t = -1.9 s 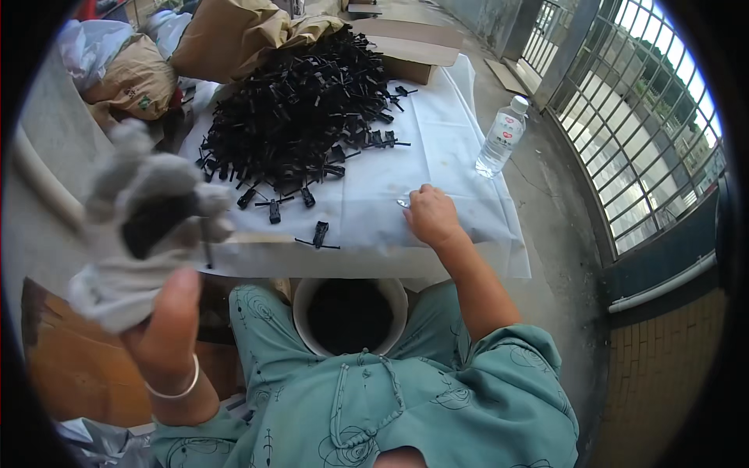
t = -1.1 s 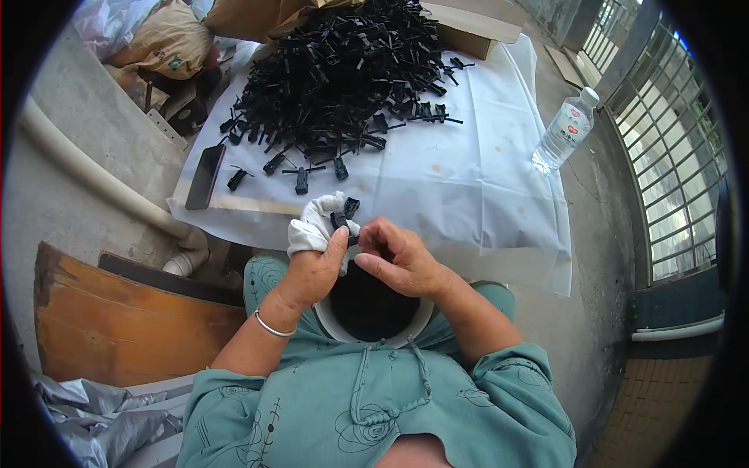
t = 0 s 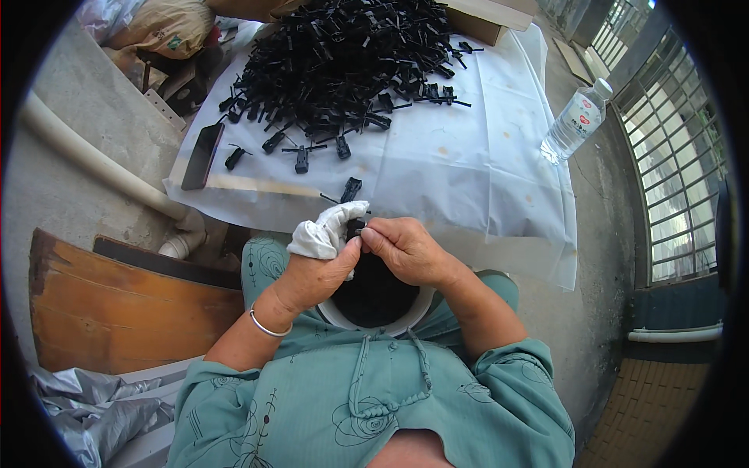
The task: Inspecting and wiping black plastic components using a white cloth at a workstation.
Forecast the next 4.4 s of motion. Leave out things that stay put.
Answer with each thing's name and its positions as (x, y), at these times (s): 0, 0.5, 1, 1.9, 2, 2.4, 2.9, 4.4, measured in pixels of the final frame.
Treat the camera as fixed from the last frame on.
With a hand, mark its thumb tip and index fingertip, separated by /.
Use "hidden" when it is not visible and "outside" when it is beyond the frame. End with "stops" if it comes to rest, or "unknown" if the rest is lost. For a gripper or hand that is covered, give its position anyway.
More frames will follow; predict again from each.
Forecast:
black plastic clip part: (355, 229) (341, 234) (328, 222) (334, 231) (337, 232) (340, 255) hidden hidden
black plastic clip part: (350, 191) (350, 191) (350, 191) (350, 191) (350, 191) (350, 191) (341, 218) (327, 216)
small metal blade: hidden hidden (355, 215) (347, 237) (347, 237) (349, 239) (350, 240) (357, 231)
left hand: (358, 241)/(360, 208) (344, 241)/(348, 211) (339, 229)/(336, 197) (343, 245)/(348, 225) (344, 242)/(349, 223) (344, 263)/(343, 233) (341, 222)/(338, 197) (333, 224)/(332, 200)
right hand: (363, 233)/(368, 245) (352, 234)/(356, 252) (350, 228)/(351, 230) (353, 235)/(359, 244) (351, 235)/(358, 245) (349, 242)/(362, 246) (355, 241)/(361, 238) (356, 243)/(357, 233)

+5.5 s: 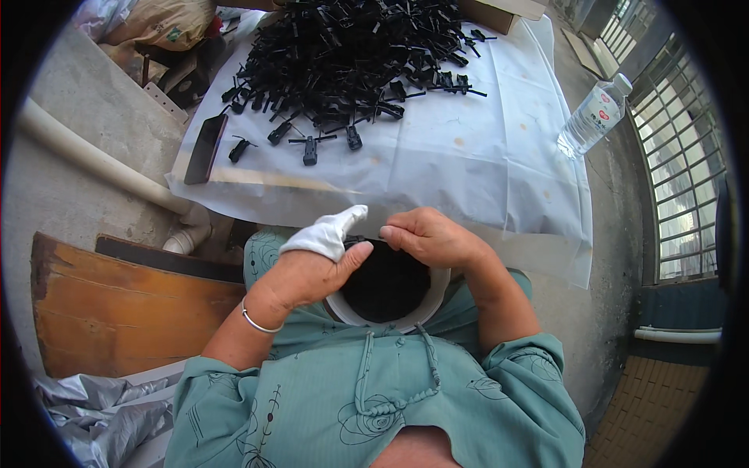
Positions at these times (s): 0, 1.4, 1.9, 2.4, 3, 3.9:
black plastic clip part: (310, 151) (394, 209) (375, 208) (359, 202) (369, 213) hidden
small metal blade: hidden hidden hidden (390, 206) (389, 218) (413, 208)
left hand: (368, 248)/(357, 208) (384, 216)/(386, 198) (374, 223)/(374, 196) (369, 210)/(363, 182) (371, 225)/(382, 202) (352, 142)/(367, 134)
right hand: (384, 229)/(395, 242) (377, 243)/(384, 235) (385, 216)/(390, 226) (391, 206)/(390, 213) (384, 224)/(391, 230) (396, 212)/(406, 218)

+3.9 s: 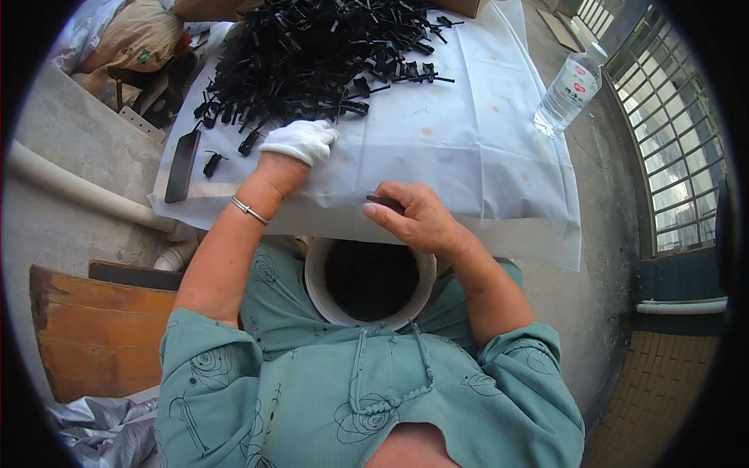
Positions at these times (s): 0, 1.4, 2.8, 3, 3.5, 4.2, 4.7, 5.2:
black plastic clip part: hidden (347, 145) (340, 149) (314, 177) (339, 191) (320, 187) (331, 202) (328, 207)
small metal blade: (384, 202) (372, 179) hidden (356, 198) (355, 197) (353, 196) (357, 200) hidden
left hand: (319, 142)/(335, 132) (354, 186)/(350, 160) (316, 200)/(327, 196) (304, 182)/(313, 174) (338, 209)/(339, 183) (327, 198)/(322, 174) (337, 216)/(346, 194) (331, 216)/(336, 198)
right hand: (366, 208)/(379, 213) (372, 182)/(371, 188) (355, 174)/(362, 166) (344, 201)/(348, 194) (342, 193)/(349, 203) (346, 197)/(351, 204) (346, 205)/(352, 211) (337, 210)/(342, 227)

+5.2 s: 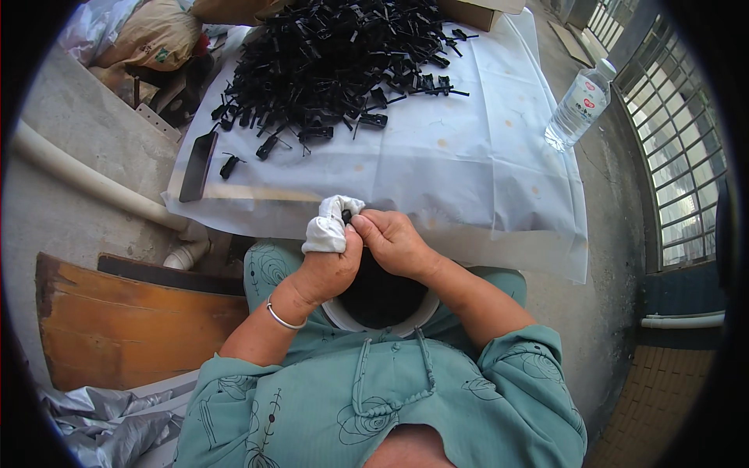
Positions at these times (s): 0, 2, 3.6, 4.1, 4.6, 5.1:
black plastic clip part: hidden (430, 206) (378, 204) (390, 223) (385, 228) hidden
left hand: (349, 225)/(355, 207) (424, 205)/(442, 171) (386, 213)/(386, 191) (394, 235)/(405, 213) (387, 237)/(390, 212) (374, 195)/(379, 177)
right hand: (355, 219)/(358, 236) (438, 216)/(446, 193) (403, 222)/(400, 221) (400, 228)/(404, 224) (400, 219)/(402, 229) (431, 184)/(450, 175)

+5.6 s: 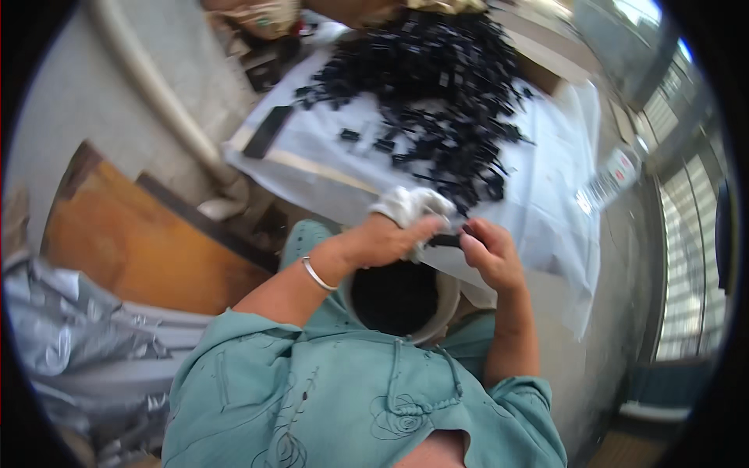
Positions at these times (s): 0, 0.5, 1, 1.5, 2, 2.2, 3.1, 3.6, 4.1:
black plastic clip part: (446, 240) (342, 235) (300, 280) (365, 242) (424, 210) (435, 219) hidden hidden hidden
black plastic clip part: hidden hidden hidden hidden hidden hidden (451, 202) (438, 179) (441, 172)
left hand: (438, 222)/(445, 216) (351, 250)/(347, 224) (306, 306)/(312, 281) (366, 252)/(369, 225) (427, 217)/(436, 197) (436, 229)/(448, 214) (437, 225)/(437, 203) (434, 175)/(436, 169) (440, 172)/(441, 164)
right hand: (463, 234)/(464, 242) (370, 247)/(373, 232) (324, 264)/(337, 287) (373, 241)/(372, 258) (440, 233)/(442, 225) (439, 226)/(446, 230) (451, 213)/(460, 202) (484, 184)/(484, 174) (463, 204)/(469, 210)

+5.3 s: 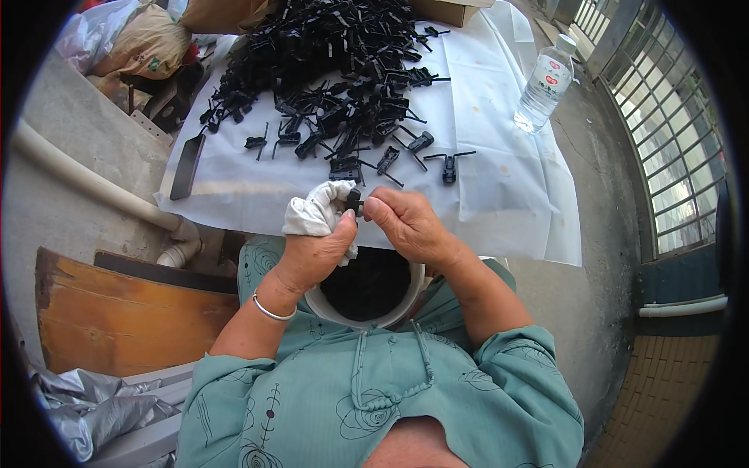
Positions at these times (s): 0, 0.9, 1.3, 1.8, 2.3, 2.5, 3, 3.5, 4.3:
black plastic clip part: (352, 200) (336, 199) (339, 207) (342, 211) (345, 217) (348, 217) hidden hidden hidden
black plastic clip part: (387, 160) (387, 160) (387, 160) (387, 160) (387, 160) (387, 160) (397, 156) (387, 200) (372, 203)
small metal blade: hidden (374, 209) (390, 203) (370, 217) hidden hidden hidden hidden hidden
left hand: (355, 215)/(355, 196) (344, 207)/(343, 184) (342, 212)/(351, 187) (348, 222)/(357, 203) (349, 228)/(357, 211) (353, 227)/(359, 205) (369, 208)/(365, 180) (382, 205)/(387, 191) (371, 220)/(373, 201)
right hand: (365, 203)/(371, 213) (367, 222)/(368, 217) (374, 217)/(374, 214) (361, 219)/(367, 225) (356, 220)/(362, 238) (356, 220)/(362, 237) (402, 193)/(409, 191) (383, 225)/(383, 217) (378, 208)/(385, 222)

